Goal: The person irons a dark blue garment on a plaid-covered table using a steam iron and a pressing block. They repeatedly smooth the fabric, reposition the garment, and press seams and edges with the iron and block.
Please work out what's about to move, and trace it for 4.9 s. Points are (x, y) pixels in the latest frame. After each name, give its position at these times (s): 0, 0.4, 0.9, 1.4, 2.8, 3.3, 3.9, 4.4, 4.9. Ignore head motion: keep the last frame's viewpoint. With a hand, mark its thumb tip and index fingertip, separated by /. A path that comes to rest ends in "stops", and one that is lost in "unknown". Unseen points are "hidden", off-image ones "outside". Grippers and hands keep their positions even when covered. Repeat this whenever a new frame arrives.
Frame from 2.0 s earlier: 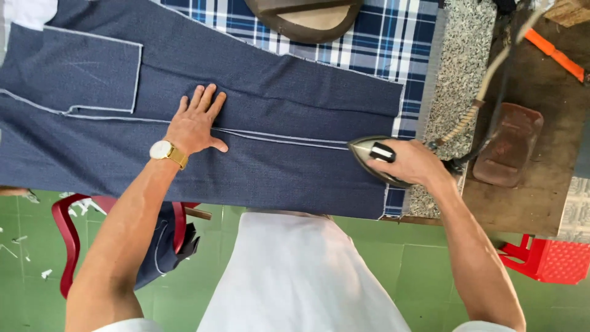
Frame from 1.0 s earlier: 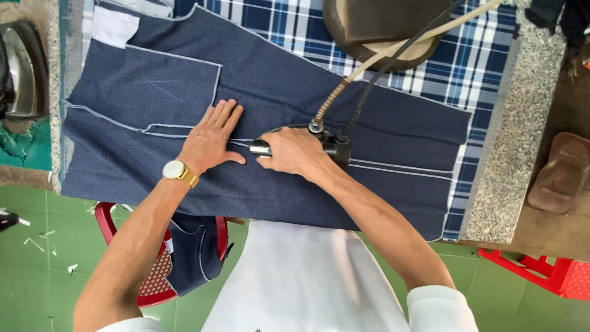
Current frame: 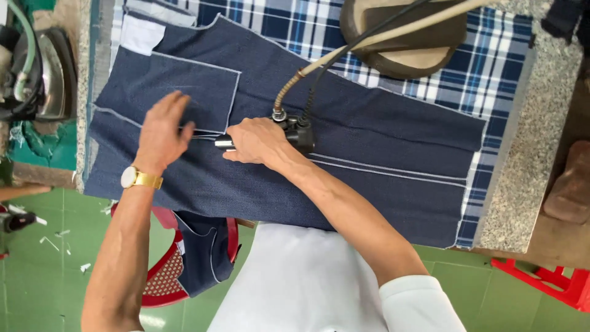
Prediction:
steam iron: (267, 138) (307, 155) (437, 182) (478, 188) (396, 175) (480, 198) (482, 197) (405, 175) (401, 172)
dark rectangular pressing block: (412, 26) (412, 26) (424, 26) (362, 153) (270, 147) (361, 168) (341, 164) (285, 153) (283, 151)
left hand: (195, 127)/(191, 95) (288, 94)/(279, 59) (410, 52)/outside (351, 172)/(356, 130) (261, 169)/(260, 128) (340, 184)/(352, 147) (323, 182)/(334, 144) (273, 174)/(276, 134) (273, 173)/(273, 134)
right hand: (228, 151)/(239, 144) (270, 165)/(280, 158) (401, 180)/(402, 166) (443, 181)/(453, 183) (359, 186)/(369, 182) (440, 197)/(449, 196) (443, 195)/(456, 197) (363, 184)/(374, 176) (362, 180)/(372, 176)

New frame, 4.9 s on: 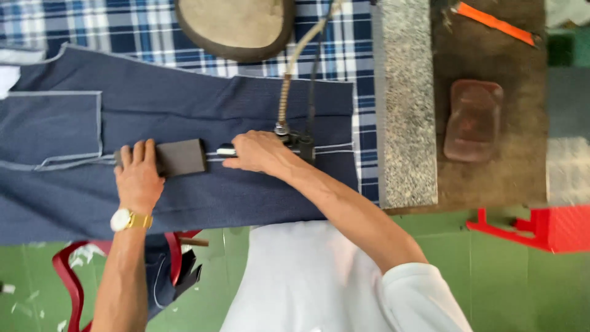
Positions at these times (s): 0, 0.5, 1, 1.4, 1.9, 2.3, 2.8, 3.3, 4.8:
steam iron: (269, 149) (350, 156) (444, 161) (498, 129) (491, 126) (500, 122) (492, 124) (496, 124) (493, 128)
dark rectangular pressing block: (166, 159) (243, 163) (327, 158) (332, 158) (300, 82) (249, 9) (243, 11) stops
left hand: (163, 183)/(148, 144) (230, 177)/(229, 145) (315, 160)/(320, 138) (317, 163)/(325, 137) (283, 102)/(288, 58) (246, 39)/outside (298, 151)/(288, 139) (299, 169)/(287, 155) (302, 168)/(289, 156)
right hand: (224, 166)/(244, 160) (313, 171)/(331, 169) (420, 151)/(443, 156) (497, 96)/(513, 118) (499, 88)/(500, 109) (524, 83)/(517, 86) (499, 131)/(530, 105) (488, 129)/(530, 92) (414, 115)/(429, 91)

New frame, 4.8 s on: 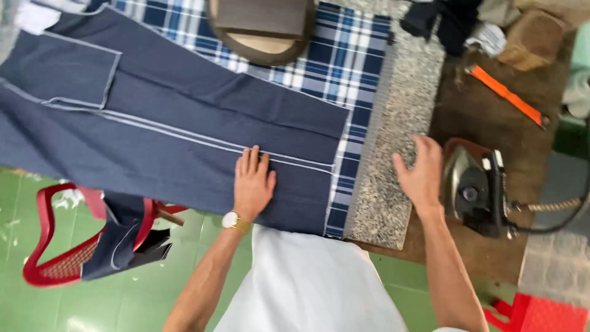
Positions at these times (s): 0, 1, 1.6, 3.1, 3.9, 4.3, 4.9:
dark blue trouser garment: (161, 124) (205, 144) (250, 153) (238, 139) stops
left hand: (277, 172)/(268, 157) (346, 218)/(333, 217) (293, 202)/(292, 204) (171, 151)/(157, 127) (183, 157)/(183, 112) (193, 163)/(182, 140) (194, 193)/(173, 179)
right hand: (396, 155)/(415, 135) (373, 118)/(377, 117) (521, 170)/(542, 162) (359, 191)/(382, 174) (296, 217)/(297, 210) (414, 212)/(422, 204) (491, 173)/(514, 165)

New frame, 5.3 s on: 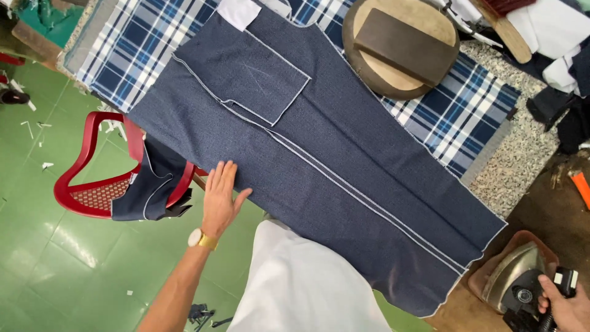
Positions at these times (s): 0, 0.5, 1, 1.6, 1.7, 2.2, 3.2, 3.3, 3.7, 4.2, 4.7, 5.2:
steam iron: (525, 289) (465, 310) (336, 219) (315, 172) (311, 165) (287, 138) (278, 125) (278, 124) (273, 121) (272, 129) (277, 124) (339, 195)
dark rectangular pressing block: (405, 47) (405, 47) (405, 47) (405, 47) (405, 47) (405, 47) (405, 47) (405, 47) (405, 47) (390, 47) outside (275, 132)
left hand: (251, 189)/(236, 165) (277, 148)/(287, 127) (261, 136)/(275, 108) (253, 144)/(283, 101) (252, 145)/(283, 100) (250, 136)/(275, 97) (225, 121)/(239, 71) (225, 117)/(242, 73) (327, 57)/(335, 13) (374, 66)/(370, 31) (187, 49)/outside (256, 143)/(277, 111)
right hand: (543, 276)/(556, 284) (479, 289)/(497, 291) (320, 202)/(340, 197) (279, 154)/(301, 148) (275, 147)/(297, 143) (245, 118)/(264, 119) (236, 107)/(252, 112) (236, 109)/(251, 113) (224, 105)/(244, 113) (226, 115)/(247, 114) (228, 109)/(248, 115) (300, 176)/(316, 191)

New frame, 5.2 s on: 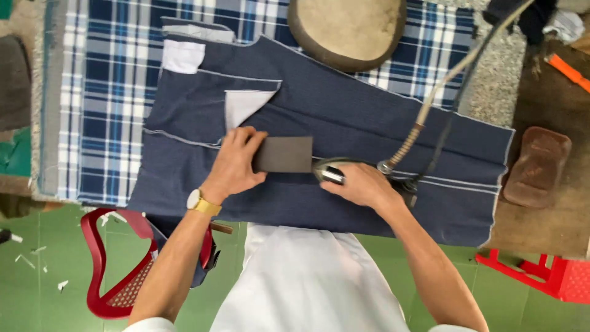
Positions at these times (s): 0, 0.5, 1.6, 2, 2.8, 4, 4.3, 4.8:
steam iron: (362, 181) (477, 250) (561, 175) stops
dark rectangular pressing block: (274, 154) (280, 157) (339, 112) (353, 13) (374, 22) (447, 60) stops
dark blue trouser garment: (309, 143) (309, 143) (309, 143) (309, 143) (301, 173) (245, 168) (271, 195) (213, 156)
left hand: (261, 172)/(266, 134) (268, 174)/(274, 137) (319, 129)/(335, 86) (346, 44)/(355, 13) (365, 48)/(382, 8) (327, 191)/(319, 165) (334, 243)/(358, 229) (94, 113)/(125, 94)
right hand: (322, 183)/(342, 188) (471, 222)/(477, 236) outside (470, 124)/(473, 116) (386, 190)/(400, 199) (342, 233)/(331, 237) (341, 169)/(346, 130) (344, 146)/(345, 141)

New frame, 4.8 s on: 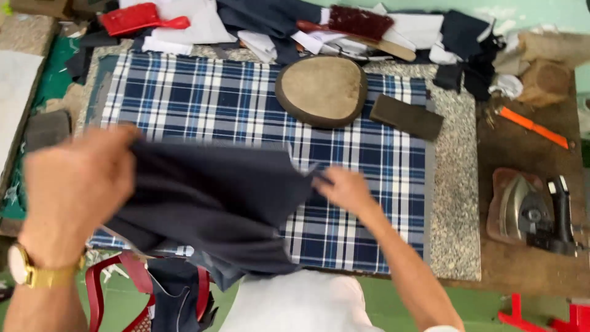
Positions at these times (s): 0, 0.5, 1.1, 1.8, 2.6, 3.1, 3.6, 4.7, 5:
dark blue trouser garment: (207, 198) (218, 154) (229, 155) (229, 158) (228, 155) (230, 155) (232, 159) (244, 170) (242, 170)
oval tan pressing cushion: (321, 90) (321, 90) (321, 90) (319, 82) (394, 169) (397, 180) (403, 181) (349, 216) (349, 216)
right hand: (318, 186)/(319, 182) (365, 222)/(363, 225) (336, 180)/(333, 168) (348, 77)/(348, 98) (437, 180)/(430, 184) (436, 200)/(421, 203) (437, 201)/(424, 206) (319, 159)/(327, 163) (341, 159)/(341, 160)

